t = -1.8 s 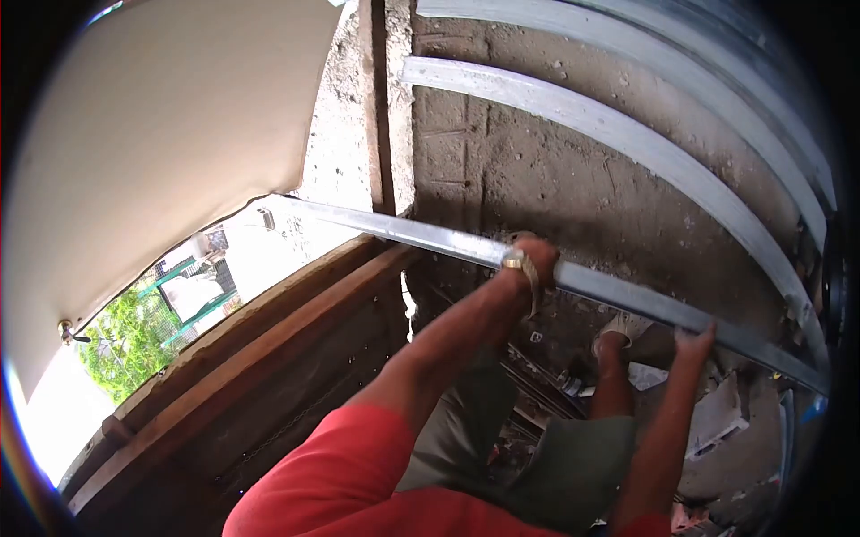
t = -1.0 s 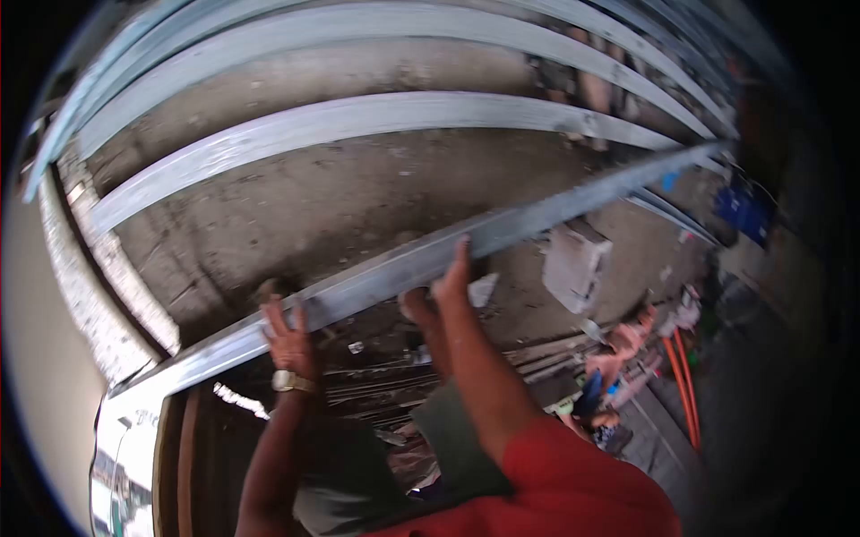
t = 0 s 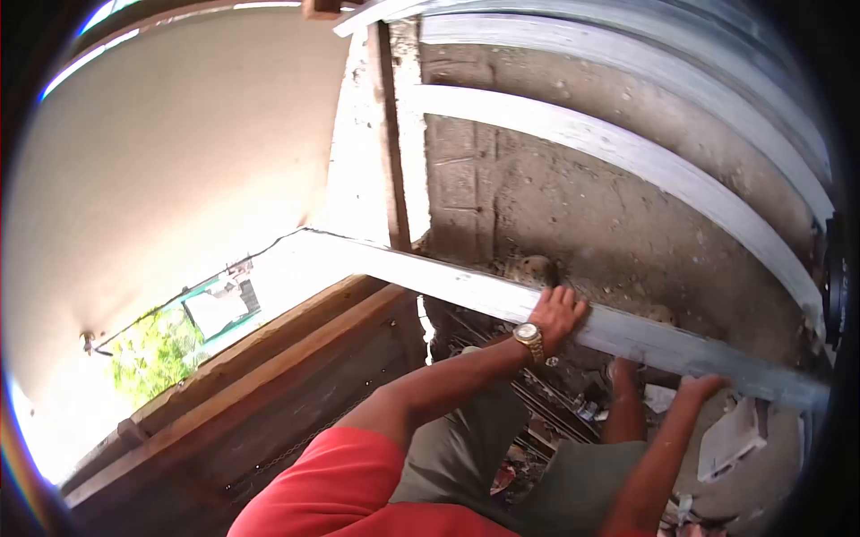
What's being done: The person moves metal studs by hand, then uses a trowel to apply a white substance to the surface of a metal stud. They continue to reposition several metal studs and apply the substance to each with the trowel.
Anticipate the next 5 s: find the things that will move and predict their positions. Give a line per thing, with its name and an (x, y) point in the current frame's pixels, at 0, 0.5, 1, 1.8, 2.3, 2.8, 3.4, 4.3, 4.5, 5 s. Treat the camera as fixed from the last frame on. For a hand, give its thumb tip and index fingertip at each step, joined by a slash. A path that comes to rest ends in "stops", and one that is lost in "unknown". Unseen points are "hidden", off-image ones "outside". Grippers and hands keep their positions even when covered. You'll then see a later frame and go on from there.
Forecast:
long silver metal stud: (638, 338) (621, 314) hidden hidden hidden hidden hidden hidden hidden hidden
left hand: (563, 321)/(579, 300) (557, 306)/(574, 273) (487, 345)/(465, 293) (565, 331)/(583, 233) (557, 475)/(555, 440) unknown
right hand: (730, 356)/(720, 342) (729, 338)/(720, 322) (675, 469)/(682, 466) outside outside outside outside unknown

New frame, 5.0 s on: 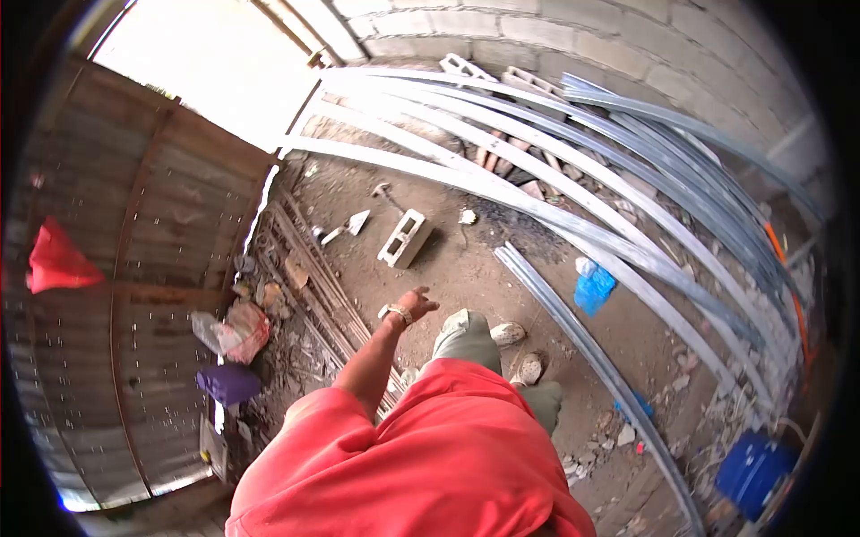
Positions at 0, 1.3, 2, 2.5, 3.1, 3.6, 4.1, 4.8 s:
long silver metal stud: (537, 211) (537, 211) (537, 211) (411, 186) (406, 185) (415, 188) (437, 192) (388, 169)
pointed trowel with pale handle: (352, 224) (352, 224) (352, 224) (352, 224) (352, 224) (352, 224) (354, 228) (396, 144)
left hand: (436, 306)/(425, 289) (309, 259)/(302, 259) (327, 161)/(328, 166) (355, 152)/(357, 160) (356, 143)/(346, 155) (367, 143)/(364, 145) (348, 235)/(347, 232) (391, 153)/(391, 152)
right hand: (556, 465)/(550, 472) (459, 216)/(465, 222) (392, 147)/(404, 147) (409, 172)/(412, 154) (411, 166)/(417, 159) (411, 166)/(416, 159) (406, 164)/(414, 149) (372, 168)/(385, 163)

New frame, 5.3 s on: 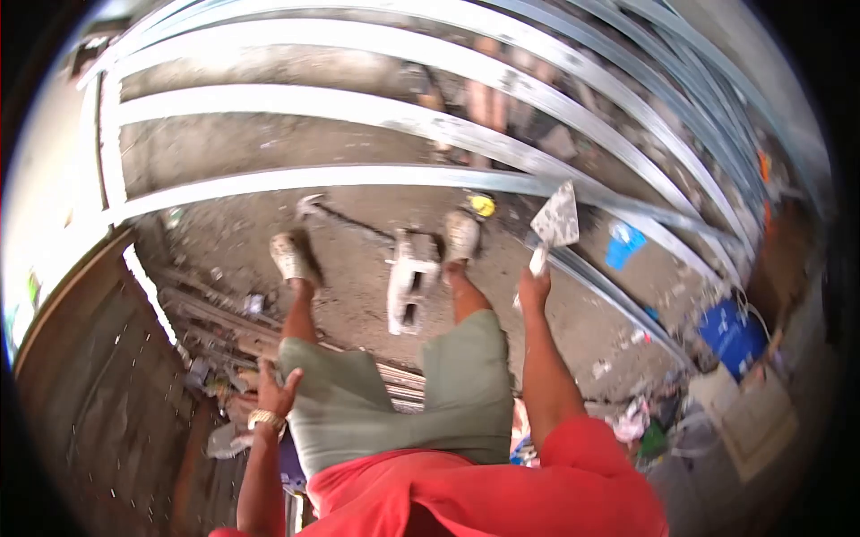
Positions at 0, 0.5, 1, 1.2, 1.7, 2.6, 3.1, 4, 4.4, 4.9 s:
long silver metal stud: (437, 176) (437, 176) (437, 176) (437, 176) (437, 176) (437, 176) (437, 176) (535, 188) (528, 195) (505, 184)
pointed trowel with pale handle: (552, 228) (202, 226) (172, 222) (120, 246) (216, 207) (539, 276) (618, 265) (553, 274) (556, 276) (556, 265)
left hand: (300, 373)/(261, 358) (236, 353)/(218, 349) (215, 355)/(211, 351) (215, 355)/(213, 352) (228, 355)/(217, 352) (318, 339)/(298, 320) (361, 271)/(364, 230) (435, 203)/(443, 181) (448, 209)/(441, 186) (444, 205)/(438, 191)
right hand: (524, 267)/(534, 262) (211, 276)/(218, 256) (176, 276)/(182, 262) (127, 278)/(132, 265) (220, 252)/(227, 252) (533, 328)/(537, 323) (616, 283)/(604, 289) (541, 309)/(527, 303) (543, 308)/(530, 303) (547, 299)/(537, 293)

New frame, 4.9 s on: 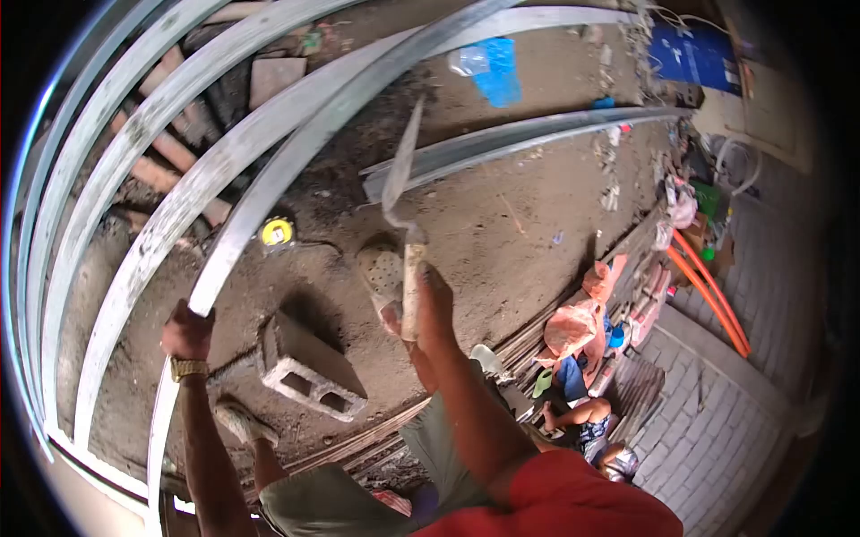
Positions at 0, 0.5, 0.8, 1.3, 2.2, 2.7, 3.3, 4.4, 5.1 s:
long silver metal stud: (275, 181) (285, 172) (272, 200) (266, 229) (221, 280) stops
pointed trowel with pale handle: (398, 204) (384, 215) (306, 227) (376, 209) (191, 405) (156, 500) (151, 505) (177, 511) (183, 485)
left hand: (212, 313)/(191, 313) (204, 308)/(186, 306) (202, 306)/(185, 307) (195, 310)/(181, 295) outside outside outside outside outside
right hand: (423, 269)/(410, 268) (398, 279)/(399, 272) (377, 283)/(388, 265) (445, 282)/(451, 274) (235, 443)/(238, 430) (193, 523)/(187, 513) (181, 527)/(182, 518) (207, 535)/(210, 528) (206, 506)/(222, 504)

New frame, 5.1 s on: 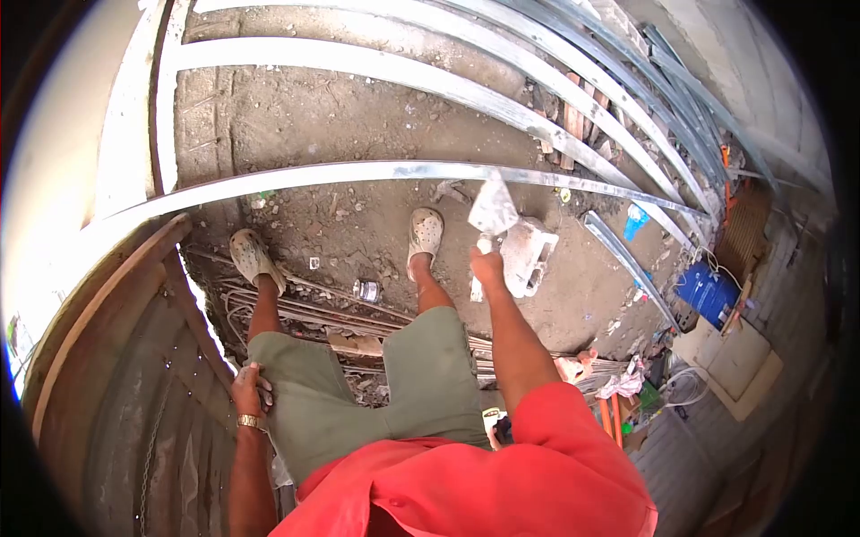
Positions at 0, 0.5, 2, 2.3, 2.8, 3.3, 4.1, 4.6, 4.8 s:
pointed trowel with pale handle: (492, 217) (486, 217) (536, 337) (574, 358) (551, 352) (521, 411) (529, 436) (584, 418) (613, 416)
left hand: (251, 363)/(260, 368) (248, 366)/(257, 372) (239, 397)/(239, 397) (392, 483)/(377, 474) (457, 514)/(432, 489) (469, 468)/(439, 465) (557, 390)/(550, 371) (618, 321)/(615, 303) (651, 341)/(650, 325)
right hand: (471, 248)/(472, 260) (468, 253)/(476, 260) (522, 372)/(525, 376) (554, 380)/(546, 383) (529, 376)/(519, 378) (489, 433)/(480, 434) (514, 444)/(503, 442) (577, 427)/(569, 424) (611, 425)/(601, 422)

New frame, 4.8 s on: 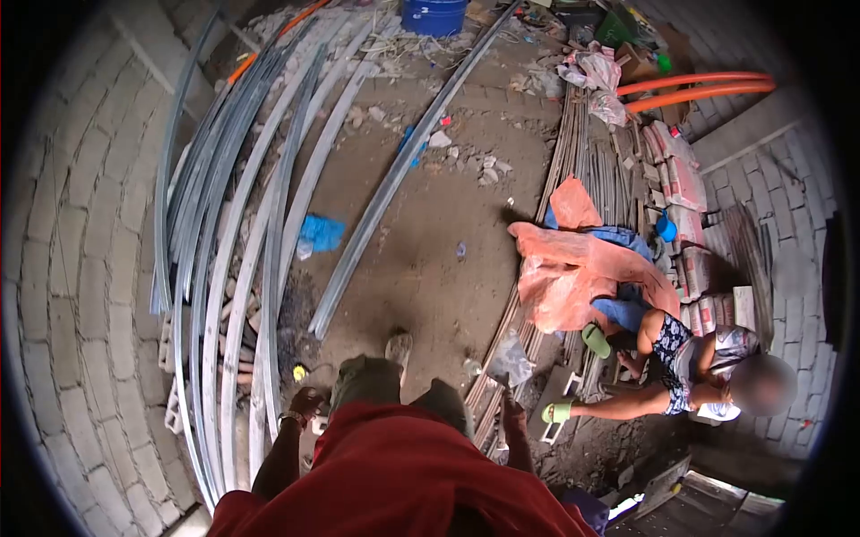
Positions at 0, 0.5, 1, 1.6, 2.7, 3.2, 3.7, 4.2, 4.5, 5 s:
pointed trowel with pale handle: (509, 365) (557, 298) (592, 151) hidden hidden (500, 0) (491, 2) (473, 21) (461, 43) (467, 40)
grooved galvanized metal channel: (396, 172) (396, 172) (396, 172) (396, 172) (396, 172) (396, 172) (396, 172) (396, 172) (464, 66) (464, 69)
left hand: (325, 397)/(315, 389) (357, 295)/(345, 296) (411, 191)/(399, 190) (464, 74)/(452, 79) (485, 27)/(477, 28) (488, 13)/(488, 17) (514, 20)/(513, 22) (482, 41)/(483, 46) (467, 64)/(468, 72) (463, 57)/(462, 61)
right hand: (510, 392)/(499, 408) (547, 307)/(547, 319) (595, 161)/(590, 177) (586, 133)/(589, 146) (557, 19)/(558, 19) (521, 6)/(520, 7) (508, 1)/(505, 5) (491, 20)/(489, 21) (477, 40)/(476, 39) (480, 36)/(480, 38)

